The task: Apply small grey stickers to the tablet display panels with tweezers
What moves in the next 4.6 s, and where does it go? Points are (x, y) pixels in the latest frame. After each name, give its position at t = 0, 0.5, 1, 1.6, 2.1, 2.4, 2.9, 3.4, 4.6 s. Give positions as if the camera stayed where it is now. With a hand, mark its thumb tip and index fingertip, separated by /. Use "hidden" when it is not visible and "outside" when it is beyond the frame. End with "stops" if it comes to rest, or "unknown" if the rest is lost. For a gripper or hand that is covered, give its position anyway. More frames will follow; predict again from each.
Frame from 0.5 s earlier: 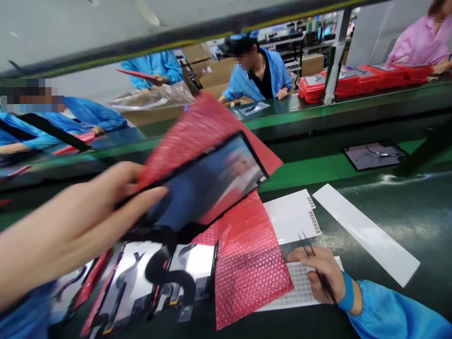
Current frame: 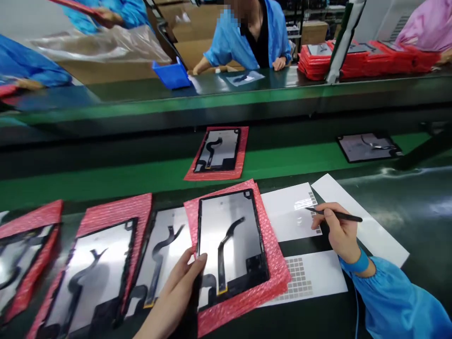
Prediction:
black tweezers: (335, 215) (331, 182) (330, 184) (328, 183) (316, 184) (272, 198) (271, 201) (272, 201) (332, 270)
pink bubble wrap sheet: (234, 252) (231, 239) stops
left hand: (202, 253)/(196, 248) (265, 240)/(274, 232) (324, 240)/(315, 208) (324, 233)/(316, 207) (314, 260)/(301, 231) (267, 257)/(265, 234) (265, 255)/(263, 230) (265, 254)/(262, 229) (299, 324)/(299, 280)
right hand: (326, 207)/(317, 207) (323, 181)/(324, 187) (323, 182)/(323, 189) (320, 181)/(322, 189) (309, 181)/(312, 189) (265, 195)/(272, 203) (262, 200)/(268, 209) (263, 201)/(269, 210) (321, 270)/(320, 281)

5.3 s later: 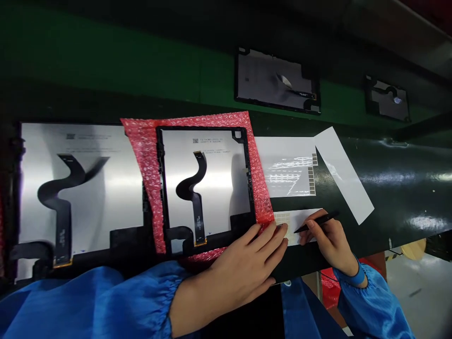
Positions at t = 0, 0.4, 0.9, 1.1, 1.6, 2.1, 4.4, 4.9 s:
black tweezers: (316, 222) (312, 195) (196, 141) (193, 141) (192, 141) (215, 143) (348, 151) (339, 147)
tablet display panel with flex cable: (277, 81) (277, 81) (277, 81) (277, 81) (277, 81) (277, 81) hidden (213, 200)
left hand: (278, 277)/(286, 242) (268, 289)/(266, 250) (227, 235)/(222, 189) (228, 235)/(222, 191) (223, 236)/(221, 192) (153, 154)/(147, 166) unknown
right hand: (308, 222)/(307, 228) (302, 191)/(298, 201) (172, 138)/(191, 149) (171, 140)/(188, 152) (167, 141)/(186, 151) (191, 140)/(206, 153) (360, 143)/(345, 147) (336, 141)/(327, 149)

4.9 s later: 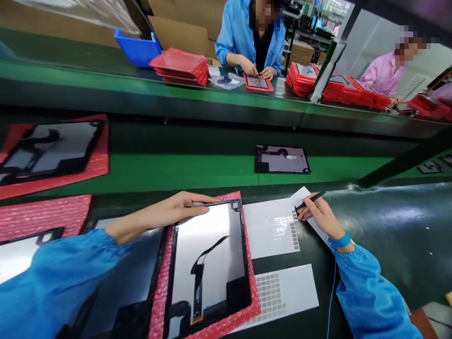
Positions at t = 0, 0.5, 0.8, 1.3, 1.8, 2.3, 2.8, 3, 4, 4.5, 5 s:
black tweezers: (310, 201) (310, 200) (309, 200) (309, 200) (306, 200) (300, 202) (258, 215) (257, 215) (283, 214) (308, 290) (308, 290)
left hand: (213, 212)/(217, 202) (284, 243)/(286, 218) (295, 252)/(294, 217) (296, 252)/(296, 216) (295, 253)/(295, 217) (288, 306)/(286, 263) (248, 275)/(246, 244) (246, 274)/(244, 244) (247, 267)/(242, 234) outside/(279, 311) outside/(279, 313)
right hand: (304, 198)/(304, 203) (303, 198)/(304, 204) (303, 198)/(304, 203) (303, 196)/(305, 201) (302, 196)/(304, 202) (294, 199)/(294, 204) (248, 213)/(254, 218) (247, 214)/(254, 220) (276, 212)/(278, 218) (298, 290)/(297, 298) (298, 289)/(298, 299)

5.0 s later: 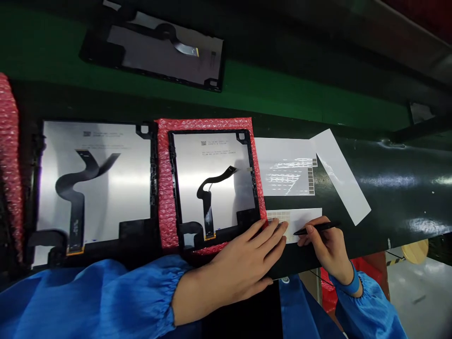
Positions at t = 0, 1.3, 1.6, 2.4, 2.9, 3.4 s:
black tweezers: (316, 228) (319, 220) (291, 184) (200, 142) stops
left hand: (276, 279)/(285, 240) (277, 278)/(287, 237) (256, 278)/(242, 249) (231, 236)/(228, 186) (229, 234)/(229, 187) (222, 239)/(226, 188)
right hand: (307, 226)/(304, 233) (315, 216)/(314, 223) (282, 179)/(282, 193) (178, 138)/(198, 150) (178, 138)/(197, 150) (174, 136)/(195, 149)

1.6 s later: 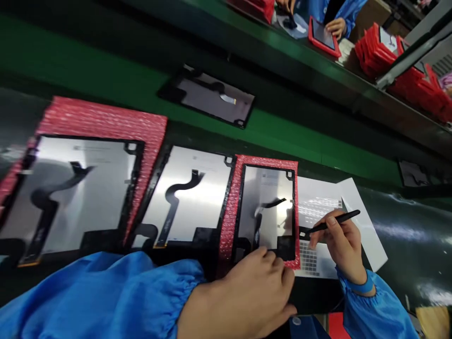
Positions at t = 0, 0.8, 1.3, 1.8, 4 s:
black tweezers: (333, 221) (265, 177) (264, 176) (264, 175) hidden
left hand: (292, 304)/(278, 274) (265, 259)/(268, 212) (263, 257)/(268, 213) (260, 260)/(266, 213) (180, 55)/(172, 54)
right hand: (327, 217)/(322, 227) (254, 173)/(258, 181) stops

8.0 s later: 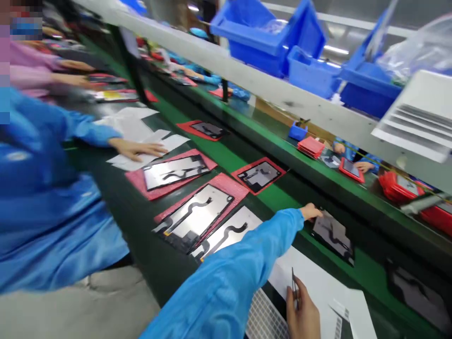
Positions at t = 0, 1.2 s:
black tweezers: (295, 287) outside
tablet display panel with flex cable: (333, 235) outside
left hand: (324, 206)/(320, 207) outside
right hand: (285, 289)/(288, 277) outside

